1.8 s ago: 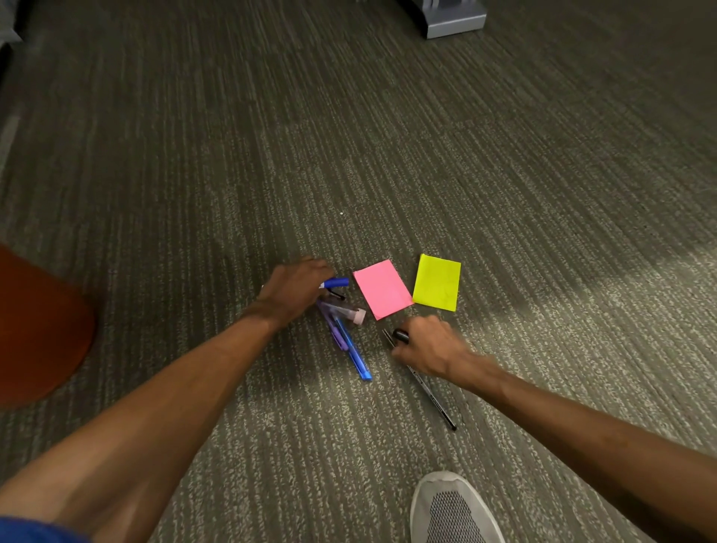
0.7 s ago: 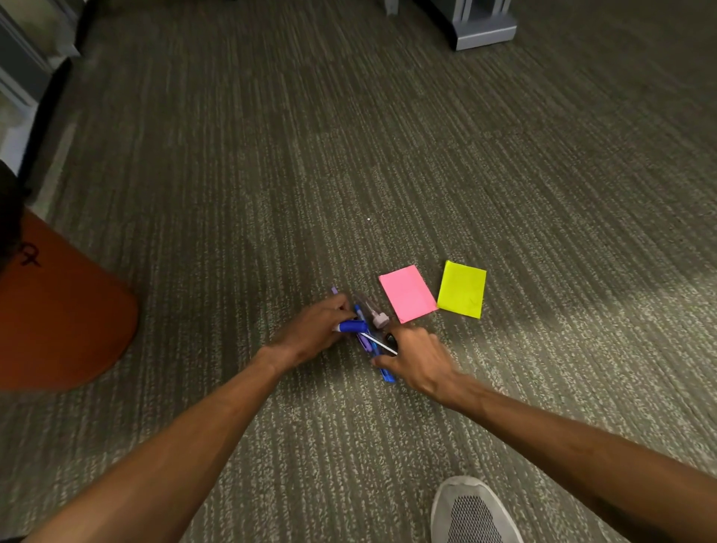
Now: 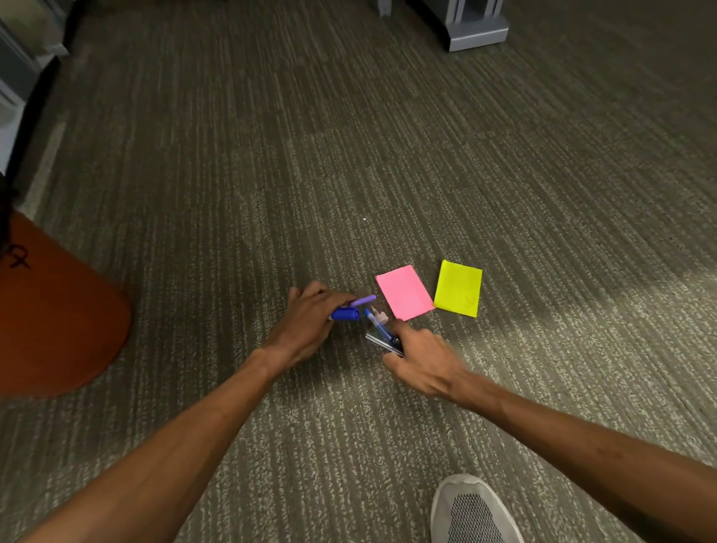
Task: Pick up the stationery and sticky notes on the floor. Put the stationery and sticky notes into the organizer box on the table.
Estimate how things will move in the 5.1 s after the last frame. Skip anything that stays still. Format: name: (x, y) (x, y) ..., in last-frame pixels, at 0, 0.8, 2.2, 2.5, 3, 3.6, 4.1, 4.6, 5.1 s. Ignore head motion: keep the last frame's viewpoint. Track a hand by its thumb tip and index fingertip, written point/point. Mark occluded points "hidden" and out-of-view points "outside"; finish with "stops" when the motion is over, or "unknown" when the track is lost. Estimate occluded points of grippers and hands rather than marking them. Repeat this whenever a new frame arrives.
yellow sticky note pad: (458, 289) (458, 289) (432, 277) (429, 265) (428, 246) (444, 125) hidden hidden hidden
pink sticky note pad: (404, 292) (404, 292) (404, 283) (405, 280) (417, 276) (450, 171) hidden hidden hidden
blue-capped white marker: (338, 315) (363, 288) (379, 276) (381, 271) (382, 249) (382, 163) outside hidden hidden
black-capped white marker: (397, 343) (479, 281) (467, 308) (463, 300) (467, 276) (522, 123) hidden hidden hidden
blue ballpoint pen: (381, 327) (469, 268) (458, 266) (456, 255) (450, 231) (504, 75) hidden hidden hidden
purple pen: (356, 302) (360, 278) (383, 245) (384, 238) (378, 213) (368, 88) hidden hidden hidden
dark pencil: (384, 345) hidden (470, 302) (467, 292) (470, 267) (527, 142) hidden hidden hidden
small clear tube with pink cap: (378, 315) hidden (399, 291) (403, 281) (408, 255) (433, 94) hidden hidden hidden
left hand: (332, 313)/(354, 293) (377, 299)/(362, 305) (406, 272)/(399, 273) (404, 253)/(405, 261) (416, 242)/(413, 243) (436, 145)/(420, 144) outside unknown
right hand: (388, 354)/(391, 338) (460, 291)/(472, 277) (435, 271)/(441, 273) (431, 265)/(439, 261) (426, 245)/(433, 237) (469, 106)/(481, 117) unknown

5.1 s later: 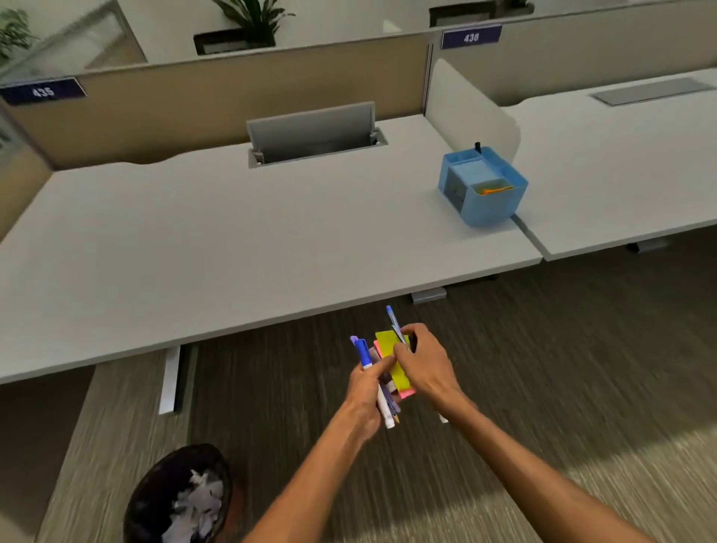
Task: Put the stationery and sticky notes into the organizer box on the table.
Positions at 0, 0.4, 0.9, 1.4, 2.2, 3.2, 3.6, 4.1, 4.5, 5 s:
yellow sticky note pad: (393, 358) (383, 331) (384, 264) (383, 225) (425, 177) (428, 180) (440, 183) (454, 187) (463, 189) (462, 173)
pink sticky note pad: (404, 393) (397, 372) (392, 300) (390, 254) (433, 201) hidden hidden (463, 194) (466, 197) (472, 190)
blue-capped white marker: (373, 378) (369, 358) (366, 288) (365, 246) (408, 188) (413, 161) (412, 167) (422, 164) (427, 164) (453, 122)
black-capped white marker: (399, 370) (402, 333) (400, 259) (408, 241) (445, 150) hidden hidden (447, 157) (447, 156) (460, 116)
blue ballpoint pen: (397, 328) (380, 312) (374, 246) (373, 207) (423, 165) (432, 188) (436, 196) (446, 197) (449, 191) (453, 183)
purple pen: (355, 343) (345, 323) (347, 257) (348, 218) (392, 164) (401, 156) hidden hidden hidden (431, 177)
dark pencil: (424, 431) (437, 397) (420, 323) (404, 251) (442, 176) (452, 197) (450, 209) (458, 207) (459, 207) (465, 198)
dark pencil: (392, 413) (389, 369) (385, 320) (381, 272) (425, 211) (433, 202) (432, 209) (440, 211) (442, 211) (447, 201)
left hand: (397, 358)/(398, 353) (393, 329)/(390, 329) (392, 261)/(389, 264) (389, 225)/(383, 231) (428, 166)/(424, 176) (418, 158)/(425, 164) (422, 168)/(426, 180) (434, 168)/(434, 177) (437, 169)/(441, 179) (459, 172)/(447, 174)
right hand: (396, 344)/(401, 330) (390, 339)/(387, 309) (386, 263)/(388, 251) (385, 225)/(387, 210) (431, 157)/(430, 156) (408, 145)/(415, 139) (408, 146)/(411, 144) (426, 139)/(422, 137) (424, 142)/(427, 134) (454, 103)/(453, 94)

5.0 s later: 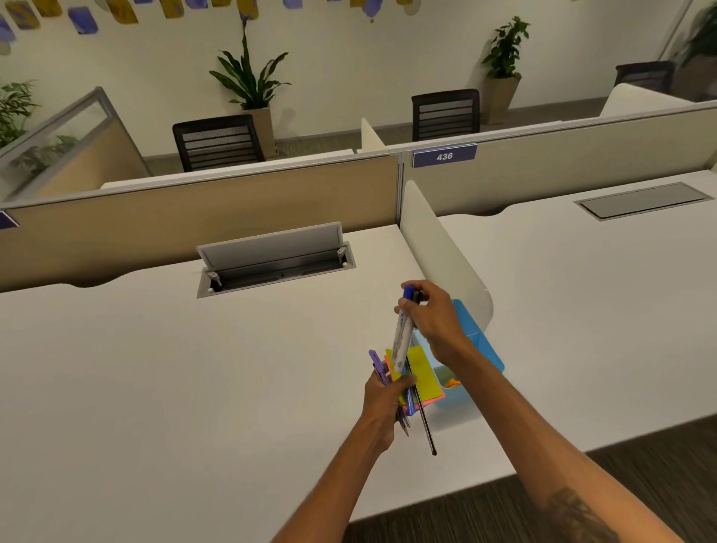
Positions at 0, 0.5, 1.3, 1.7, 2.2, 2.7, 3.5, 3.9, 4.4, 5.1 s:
yellow sticky note pad: (419, 374) (421, 359) (417, 362) (415, 362) (411, 368) (403, 376) (354, 334) (360, 339) (355, 330) (350, 334)
pink sticky note pad: (430, 401) (435, 385) (431, 387) (429, 385) (426, 391) (419, 405) (377, 351) (383, 354) (380, 339) (375, 338)
blue-capped white marker: (401, 330) (464, 292) (466, 319) stops
black-capped white marker: (407, 333) (470, 296) (471, 319) stops
blue ballpoint pen: (408, 386) (410, 362) (405, 364) (402, 363) (398, 367) (393, 375) (345, 340) (350, 346) (346, 337) (342, 341)
purple pen: (382, 375) (388, 363) (383, 367) (379, 366) (375, 367) (369, 376) (333, 357) (345, 364) (361, 363) (365, 357)
dark pencil: (422, 412) (425, 389) (422, 393) (419, 393) (412, 399) (407, 374) (382, 436) (390, 442) (389, 424) (415, 377)
dark pencil: (400, 414) (405, 399) (402, 404) (399, 404) (392, 408) (383, 418) (357, 374) (368, 381) (388, 372) (417, 355)
left hand: (415, 376)/(402, 369) (418, 362)/(407, 355) (413, 365)/(405, 359) (410, 365)/(402, 358) (406, 365)/(394, 361) (399, 374)/(393, 369) (355, 339)/(344, 336) (358, 343)/(347, 341) (352, 334)/(341, 332) (349, 337)/(342, 335)
right hand: (404, 302)/(404, 288) (464, 276)/(467, 266) (465, 322)/(465, 317) (449, 312)/(453, 300) (393, 346)/(395, 340) (408, 325)/(404, 327) (371, 393)/(370, 389) (384, 392)/(380, 395) (405, 382)/(401, 380) (446, 344)/(441, 343)

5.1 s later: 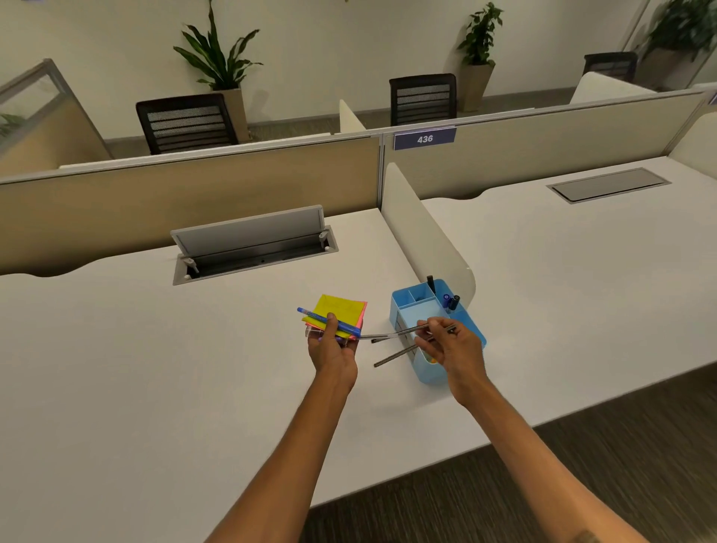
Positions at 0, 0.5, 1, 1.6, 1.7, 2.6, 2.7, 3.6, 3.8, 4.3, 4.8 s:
yellow sticky note pad: (337, 315) (351, 313) (364, 312) (367, 311) (367, 311) (375, 323) (379, 320) (392, 311) (404, 307) (456, 324) (444, 347)
pink sticky note pad: (362, 317) (376, 314) (387, 312) (388, 312) (388, 314) (398, 321) (403, 320) (419, 315) (398, 330) (466, 340) hidden
blue ballpoint pen: (329, 321) (342, 319) (355, 318) (358, 316) (358, 316) (367, 329) (369, 327) (378, 332) (378, 336) (388, 343) (393, 348)
purple pen: (353, 336) (363, 338) (375, 340) (376, 342) (377, 342) (379, 360) (385, 362) (379, 367) (381, 370) (389, 376) (391, 380)
dark pencil: (403, 353) (423, 281) (411, 288) hidden hidden (410, 291) stops
dark pencil: (404, 331) (426, 277) (412, 285) hidden hidden hidden hidden hidden hidden hidden hidden
small clear tube with pink cap: hidden hidden hidden hidden hidden hidden hidden (368, 338) (369, 341) (380, 349) (382, 352)
left hand: (336, 317)/(329, 315) (348, 314)/(339, 313) (360, 314)/(351, 311) (364, 313)/(356, 308) (365, 314)/(357, 308) (371, 327)/(367, 321) (373, 325)/(370, 319) (380, 332)/(372, 324) (383, 335)/(376, 327) (393, 342)/(385, 333) (397, 347)/(391, 338)
right hand: (432, 320)/(428, 319) (434, 258)/(434, 260) (407, 274)/(407, 276) (399, 292)/(402, 286) (397, 291)/(403, 281) (388, 327)/(389, 317) (392, 325)/(391, 317) (417, 312)/(421, 305) (431, 311)/(435, 305) (484, 315)/(474, 310) (453, 349)/(448, 332)

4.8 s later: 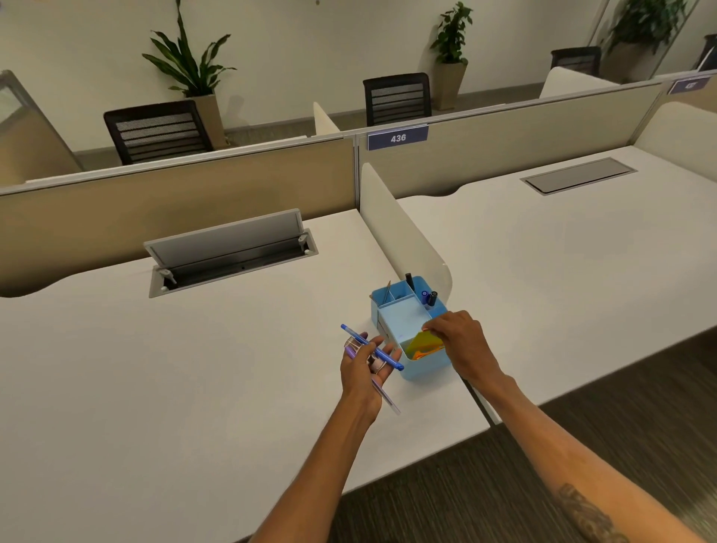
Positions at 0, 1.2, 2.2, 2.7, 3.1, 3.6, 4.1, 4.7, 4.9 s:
blue ballpoint pen: (372, 347) (350, 331) (378, 371) (371, 380) (379, 368) (400, 322) (412, 265) (402, 280) (404, 282)
purple pen: (372, 380) (359, 371) (365, 381) (367, 381) (378, 378) (394, 324) (407, 268) (397, 283) (398, 283)
small clear tube with pink cap: (362, 352) (348, 342) (355, 354) (358, 348) (360, 344) (363, 352) (377, 343) (388, 337) (391, 334)
left hand: (376, 346)/(370, 338) (355, 332)/(353, 326) (325, 339)/(373, 338) (326, 340)/(369, 342) (337, 337)/(374, 336) (358, 337)/(370, 338) (372, 327)/(375, 329) (384, 322)/(390, 323) (386, 320)/(390, 319)
right hand: (431, 344)/(426, 328) (371, 343)/(371, 335) (355, 340)/(356, 328) (348, 357)/(344, 331) (364, 356)/(364, 331) (395, 302)/(397, 292) (410, 260)/(410, 257) (400, 280)/(399, 279) (402, 281)/(399, 277)

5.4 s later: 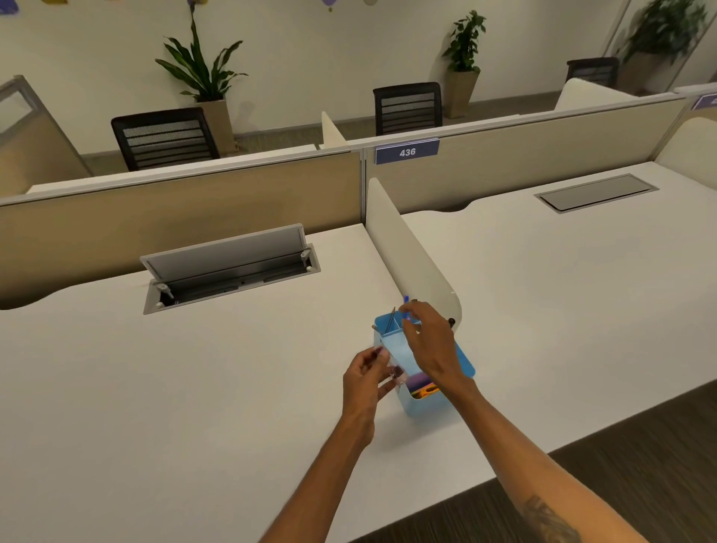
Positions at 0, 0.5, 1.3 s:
small clear tube with pink cap: (389, 365) (408, 358) (470, 368)
left hand: (383, 353)/(383, 348) (402, 352)/(390, 343) (431, 370)/(434, 363)
right hand: (406, 320)/(404, 312) (427, 359)/(428, 352) (468, 364)/(467, 358)

